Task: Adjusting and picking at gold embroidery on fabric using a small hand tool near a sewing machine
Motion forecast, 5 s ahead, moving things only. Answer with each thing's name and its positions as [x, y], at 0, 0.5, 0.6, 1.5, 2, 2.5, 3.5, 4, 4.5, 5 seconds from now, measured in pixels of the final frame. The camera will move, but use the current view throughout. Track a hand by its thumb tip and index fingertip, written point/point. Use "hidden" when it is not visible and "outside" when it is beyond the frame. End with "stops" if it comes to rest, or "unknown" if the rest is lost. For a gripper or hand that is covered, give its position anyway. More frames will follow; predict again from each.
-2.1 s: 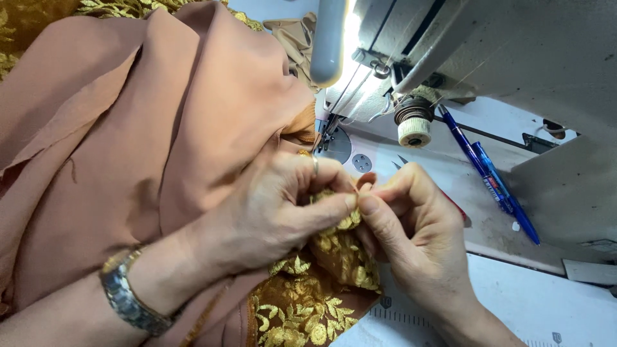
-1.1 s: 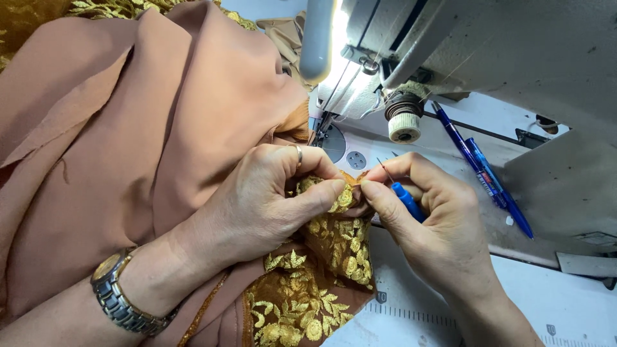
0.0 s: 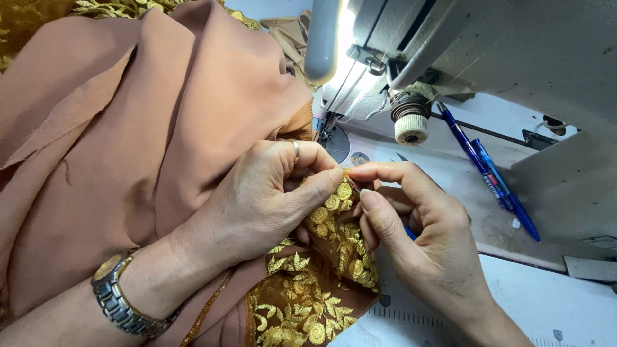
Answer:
blue-handled seam ripper: [408, 230] [409, 231] [409, 231] [411, 233] [412, 234] [408, 233] [412, 236] [413, 235] [415, 217] [417, 200]
left hand: [345, 171]/[336, 198] [347, 172]/[333, 199] [346, 173]/[336, 199] [349, 186]/[346, 199] [347, 187]/[347, 198] [345, 187]/[343, 201] [351, 182]/[350, 201] [349, 181]/[351, 196] [352, 186]/[349, 205] [348, 190]/[346, 205]
right hand: [365, 196]/[350, 178] [364, 197]/[348, 177] [365, 196]/[348, 177] [365, 198]/[351, 186] [367, 198]/[351, 185] [362, 200]/[350, 186] [368, 198]/[356, 184] [368, 200]/[354, 183] [363, 201]/[359, 194] [378, 188]/[371, 157]

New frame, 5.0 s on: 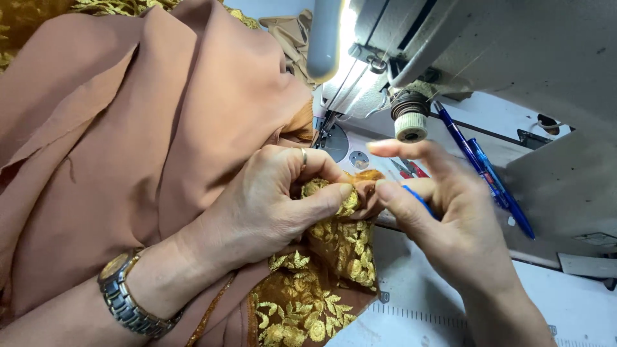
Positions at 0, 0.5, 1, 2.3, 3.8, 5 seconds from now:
gold-embroidered garment with tan lining: [188, 172] [190, 171] [187, 170] [186, 168] [187, 167] [179, 160]
blue-handled seam ripper: [416, 199] [412, 197] hidden [408, 226] hidden [394, 194]
left hand: [348, 189]/[347, 204] [349, 187]/[341, 203] [343, 169]/[333, 188] [343, 181]/[347, 190] [348, 190]/[362, 203] [348, 194]/[351, 200]
right hand: [378, 186]/[371, 156] [369, 186]/[372, 189] [390, 185]/[373, 167] [364, 193]/[351, 176] [360, 193]/[349, 187] [356, 186]/[356, 180]

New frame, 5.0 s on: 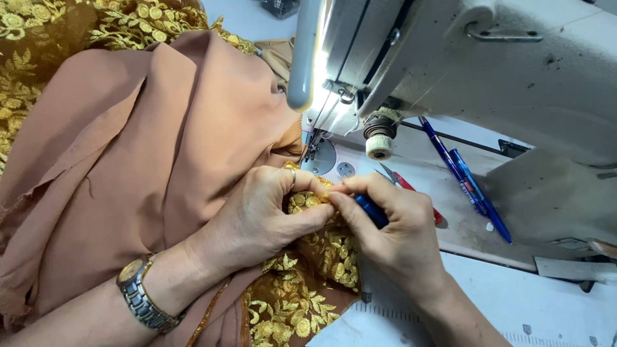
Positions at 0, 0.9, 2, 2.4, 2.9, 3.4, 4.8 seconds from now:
gold-embroidered garment with tan lining: [181, 177] [183, 187] [162, 187] [169, 177] [174, 169] stops
blue-handled seam ripper: [367, 206] [387, 191] [388, 210] [380, 200] [371, 249] [371, 242] [369, 242]
left hand: [328, 206]/[331, 211] [327, 205]/[330, 202] [333, 224]/[344, 209] [344, 198]/[339, 214] [317, 178]/[300, 211] [314, 183]/[311, 212] [316, 192]/[314, 214]
right hand: [334, 199]/[335, 193] [350, 190]/[346, 175] [356, 205]/[359, 219] [354, 187]/[347, 197] [337, 218]/[319, 192] [333, 211]/[316, 187] [334, 211]/[317, 192]

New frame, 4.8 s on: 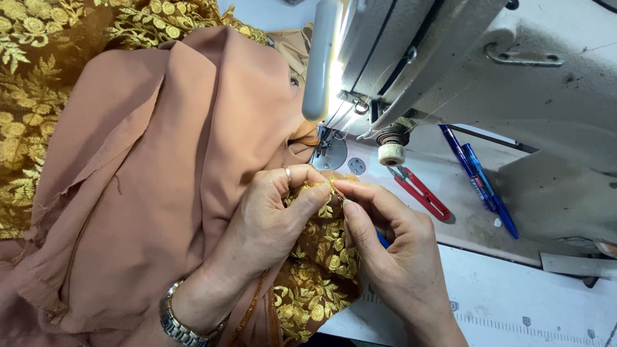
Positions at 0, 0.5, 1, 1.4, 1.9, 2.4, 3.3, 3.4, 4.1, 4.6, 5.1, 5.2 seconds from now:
blue-handled seam ripper: [380, 237] [379, 236] [383, 236] [395, 232] [410, 227] [399, 205] [414, 207] [415, 213] [419, 208] [461, 200] [391, 215] [392, 214]
left hand: [329, 187]/[327, 208] [330, 188]/[323, 210] [337, 193]/[347, 206] [336, 197]/[353, 200] [336, 197]/[343, 206] [344, 203]/[349, 212] [332, 191]/[325, 218] [335, 194]/[340, 214] [339, 198]/[329, 224] [341, 201]/[340, 211] stops
right hand: [346, 207]/[329, 187] [346, 205]/[330, 187] [347, 202]/[337, 198] [344, 198]/[340, 211] [363, 227]/[357, 196] [354, 205]/[354, 203] [387, 191]/[382, 175] [381, 198]/[377, 182] [391, 190]/[387, 198] [434, 176]/[431, 186] [359, 201]/[358, 211] [360, 199]/[359, 211]

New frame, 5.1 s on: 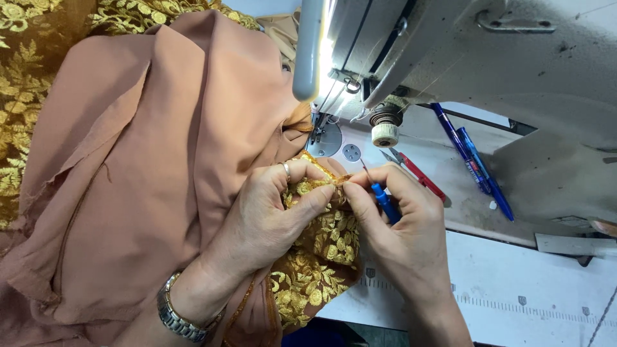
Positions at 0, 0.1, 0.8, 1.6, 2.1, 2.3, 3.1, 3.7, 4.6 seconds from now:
blue-handled seam ripper: [381, 198] [381, 198] [378, 231] [376, 230] [380, 214] [381, 207] [378, 199] [377, 213] [376, 235]
right hand: [348, 185]/[348, 196] [350, 183]/[349, 195] [345, 199]/[330, 175] [343, 195]/[328, 177] [360, 175]/[351, 188] [345, 190]/[342, 172] [346, 188]/[345, 191] [343, 204]/[326, 176] [343, 202]/[327, 181]

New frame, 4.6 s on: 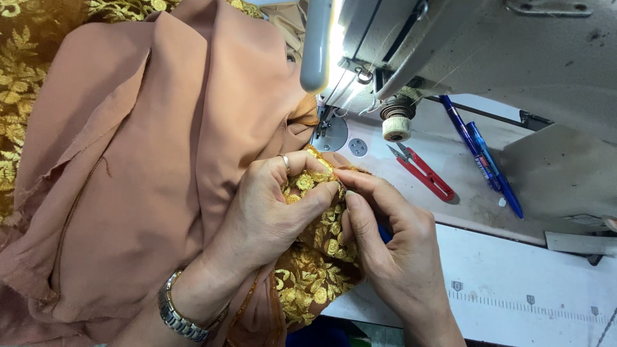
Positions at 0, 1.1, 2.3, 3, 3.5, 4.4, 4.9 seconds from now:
blue-handled seam ripper: [383, 232] [387, 231] [380, 233] [414, 209] [408, 196] [448, 195] [463, 224]
left hand: [334, 181]/[337, 188] [338, 184]/[342, 189] [336, 188]/[351, 187] [343, 188]/[349, 188] [346, 197]/[361, 191] [342, 190]/[342, 197] [364, 215]/[355, 201]
right hand: [349, 198]/[332, 176] [353, 199]/[336, 179] [347, 193]/[336, 186] [375, 194]/[368, 178] [370, 186]/[364, 150] [416, 181]/[415, 188] [423, 218]/[424, 225]

